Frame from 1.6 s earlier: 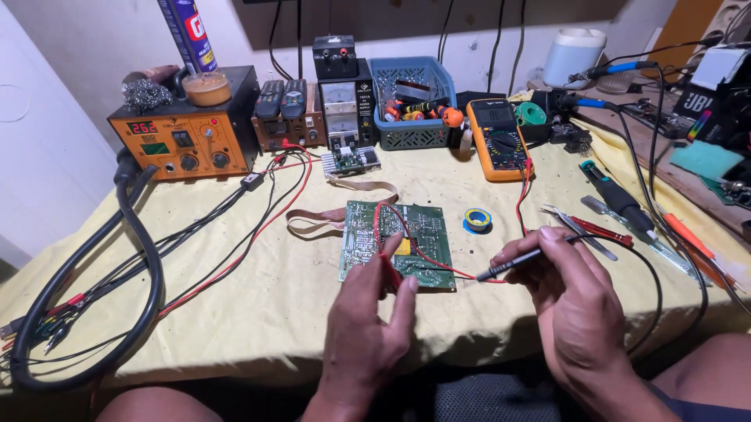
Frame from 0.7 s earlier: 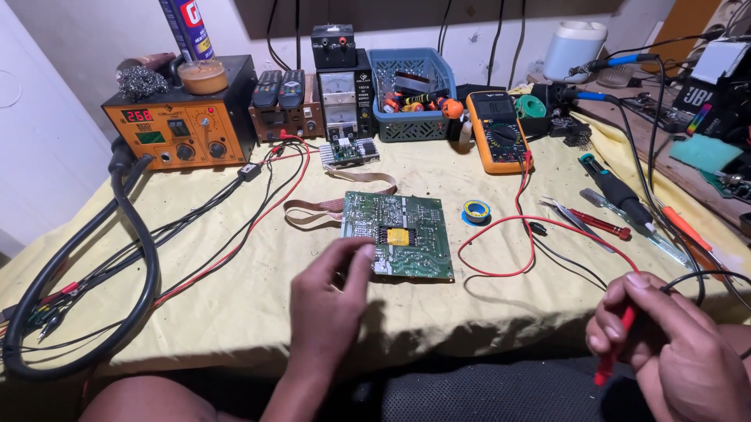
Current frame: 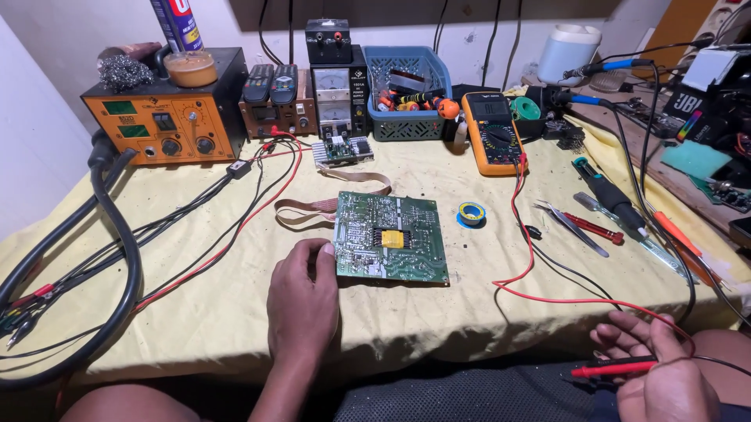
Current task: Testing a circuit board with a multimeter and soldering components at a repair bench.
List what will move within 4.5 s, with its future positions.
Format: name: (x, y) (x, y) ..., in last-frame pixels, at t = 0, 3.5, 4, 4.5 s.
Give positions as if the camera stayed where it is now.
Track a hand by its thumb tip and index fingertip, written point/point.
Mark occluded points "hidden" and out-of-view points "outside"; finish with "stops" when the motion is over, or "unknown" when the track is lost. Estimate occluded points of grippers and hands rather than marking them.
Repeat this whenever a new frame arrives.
red multimeter probe: (617, 369) hidden (598, 384) (598, 384)
black multimeter probe: (622, 360) (693, 326) stops

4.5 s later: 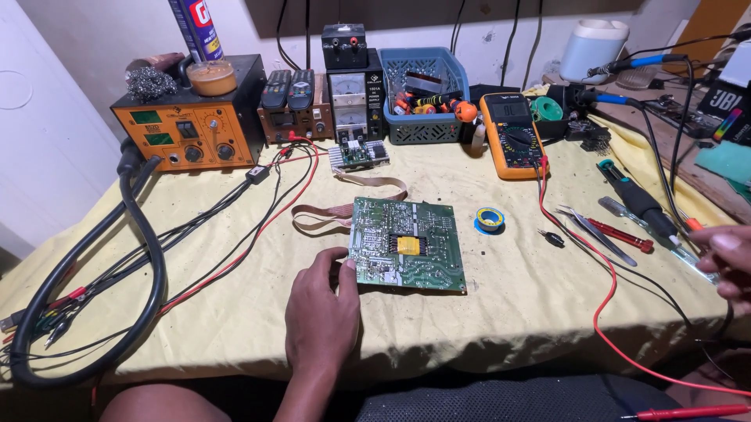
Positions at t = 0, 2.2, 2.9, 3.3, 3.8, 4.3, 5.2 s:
blue-handled soldering iron: (640, 62) hidden (503, 206) (530, 195) (511, 219) (503, 218) (513, 211)
blue solder wire spool: (489, 222) (489, 222) (489, 222) (494, 209) (462, 237) (440, 241) (431, 240)
left hand: (347, 264)/(348, 256) (347, 256)/(350, 253) (345, 256)/(347, 253) (343, 255)/(343, 248) (462, 244)/(455, 229) (434, 240)/(433, 220) (443, 243)/(444, 221)
right hand: (723, 235)/(695, 232) (696, 57)/(678, 48) (481, 227)/(486, 198) (485, 223)/(507, 186) (463, 252)/(485, 209) (463, 244)/(479, 210) (464, 234)/(482, 202)

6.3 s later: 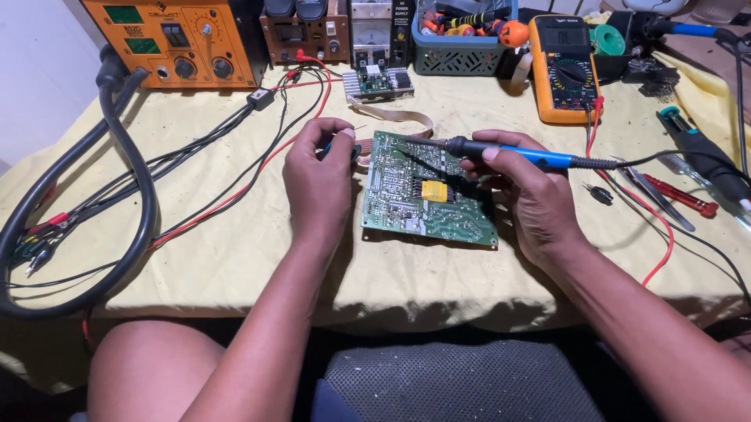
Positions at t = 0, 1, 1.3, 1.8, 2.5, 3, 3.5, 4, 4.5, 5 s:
blue-handled soldering iron: (510, 155) (500, 162) stops
blue solder wire spool: (329, 148) (367, 133) stops
left hand: (346, 134)/(354, 136) (375, 128)/(379, 132) stops
right hand: (486, 156)/(475, 137) (475, 155)/(468, 140) (471, 157)/(465, 142) stops

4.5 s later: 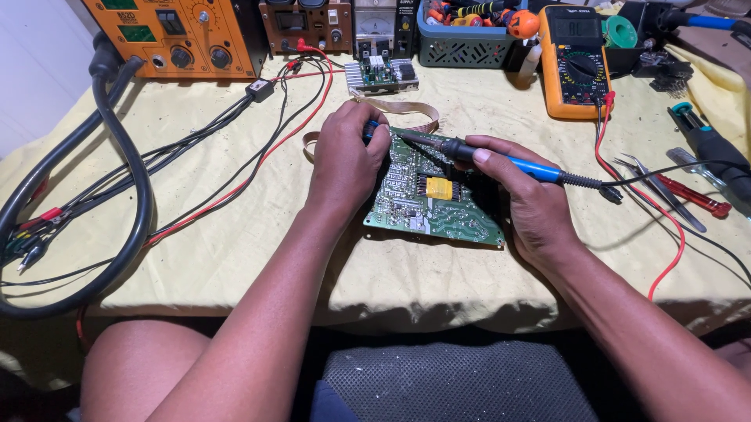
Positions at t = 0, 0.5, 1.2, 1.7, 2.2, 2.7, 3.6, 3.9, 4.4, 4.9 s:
blue-handled soldering iron: (503, 162) (503, 162) (566, 116) outside outside outside (593, 183) (589, 180) (589, 184) (631, 206)
blue solder wire spool: (370, 129) (369, 129) (285, 154) (286, 176) (295, 178) (302, 185) (301, 204) stops
steel wool ball: hidden hidden hidden outside outside outside outside outside outside (286, 103)
left hand: (380, 127)/(384, 130) (380, 127)/(384, 131) (298, 139)/(305, 140) (299, 162)/(308, 164) (306, 171)/(315, 173) (311, 182)/(320, 175) (214, 44)/(200, 26) outside outside (278, 130)/(270, 90)
right hand: (474, 158)/(467, 139) (475, 158)/(466, 139) (540, 92)/(523, 85) outside outside outside (568, 170)/(572, 133) (563, 168)/(569, 134) (562, 169)/(567, 134) (599, 178)/(587, 145)

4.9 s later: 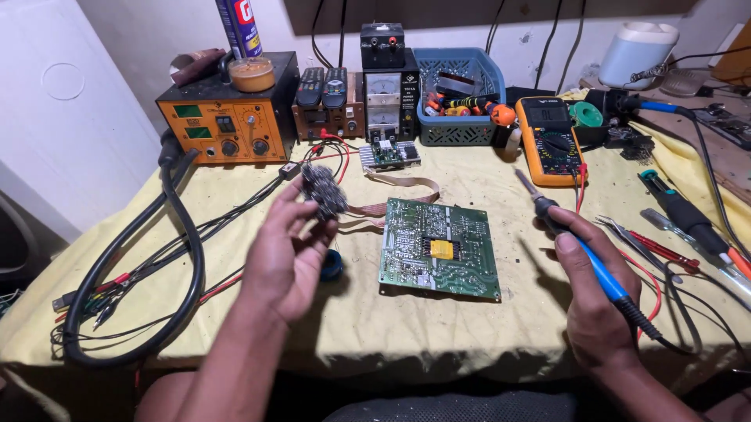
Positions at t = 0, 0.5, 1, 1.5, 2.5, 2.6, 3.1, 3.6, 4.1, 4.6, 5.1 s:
blue-handled soldering iron: (593, 260) (553, 288) (568, 293) (591, 285) (579, 291) (599, 278) (577, 285) (586, 292) (585, 292) (589, 270) (584, 277)
steel wool ball: (324, 191) (395, 214) (409, 217) (421, 222) (419, 227) (419, 228) (421, 226) (423, 225) (422, 228) (434, 222) (439, 226)
left hand: (314, 208)/(307, 177) (388, 221)/(383, 224) (397, 218)/(394, 222) (410, 224)/(400, 222) (408, 226)/(401, 227) (408, 228)/(401, 231) (412, 225)/(404, 232) (413, 223)/(407, 229) (413, 224)/(408, 231) (416, 222)/(412, 229) (425, 224)/(419, 228)
right hand: (564, 239)/(554, 213) (515, 270)/(485, 232) (527, 269)/(484, 247) (556, 255)/(510, 243) (552, 259)/(503, 256) (572, 252)/(519, 244) (537, 275)/(492, 258) (538, 283)/(497, 271) (544, 281)/(500, 272) (595, 254)/(546, 238) (585, 259)/(535, 247)

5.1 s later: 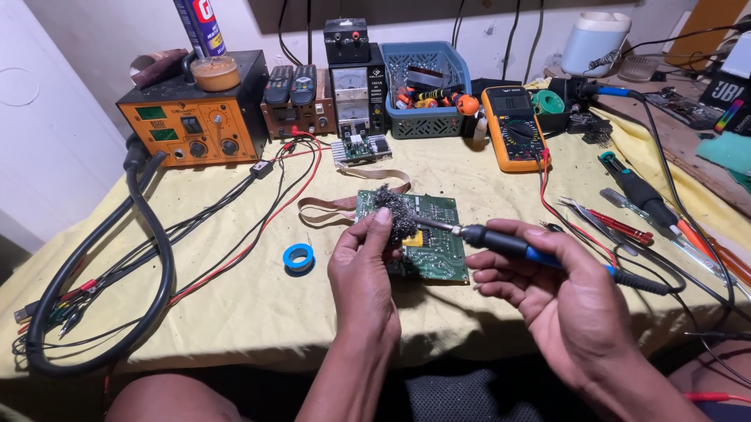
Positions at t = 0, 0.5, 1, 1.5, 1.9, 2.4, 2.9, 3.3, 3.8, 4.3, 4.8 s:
blue-handled soldering iron: (534, 253) (582, 224) (544, 238) (545, 239) (537, 238) (536, 241) (533, 234) (488, 205) (471, 209) stops
blue solder wire spool: (298, 258) (298, 258) (298, 258) (300, 256) (294, 238) (305, 239) (308, 215) (323, 211) (335, 208) (341, 207) (344, 207)
steel wool ball: (395, 213) (269, 185) (247, 217) (239, 219) stops
left hand: (385, 213)/(381, 217) (280, 189)/(260, 184) (249, 231)/(239, 196) (318, 262)/(298, 243) (286, 218)/(294, 221) (326, 217)/(330, 221) (325, 203)/(327, 208) (340, 196)/(341, 201) (354, 197)/(350, 201) (364, 201)/(356, 205) (364, 201)/(359, 203)
right hand: (533, 236)/(490, 229) (590, 203)/(554, 185) (521, 209)/(514, 191) (523, 211)/(514, 194) (516, 214)/(508, 197) (512, 215)/(508, 197) (498, 218)/(498, 207) (461, 189)/(453, 184) (446, 194)/(437, 188) (442, 200)/(434, 192) (437, 202)/(431, 193)

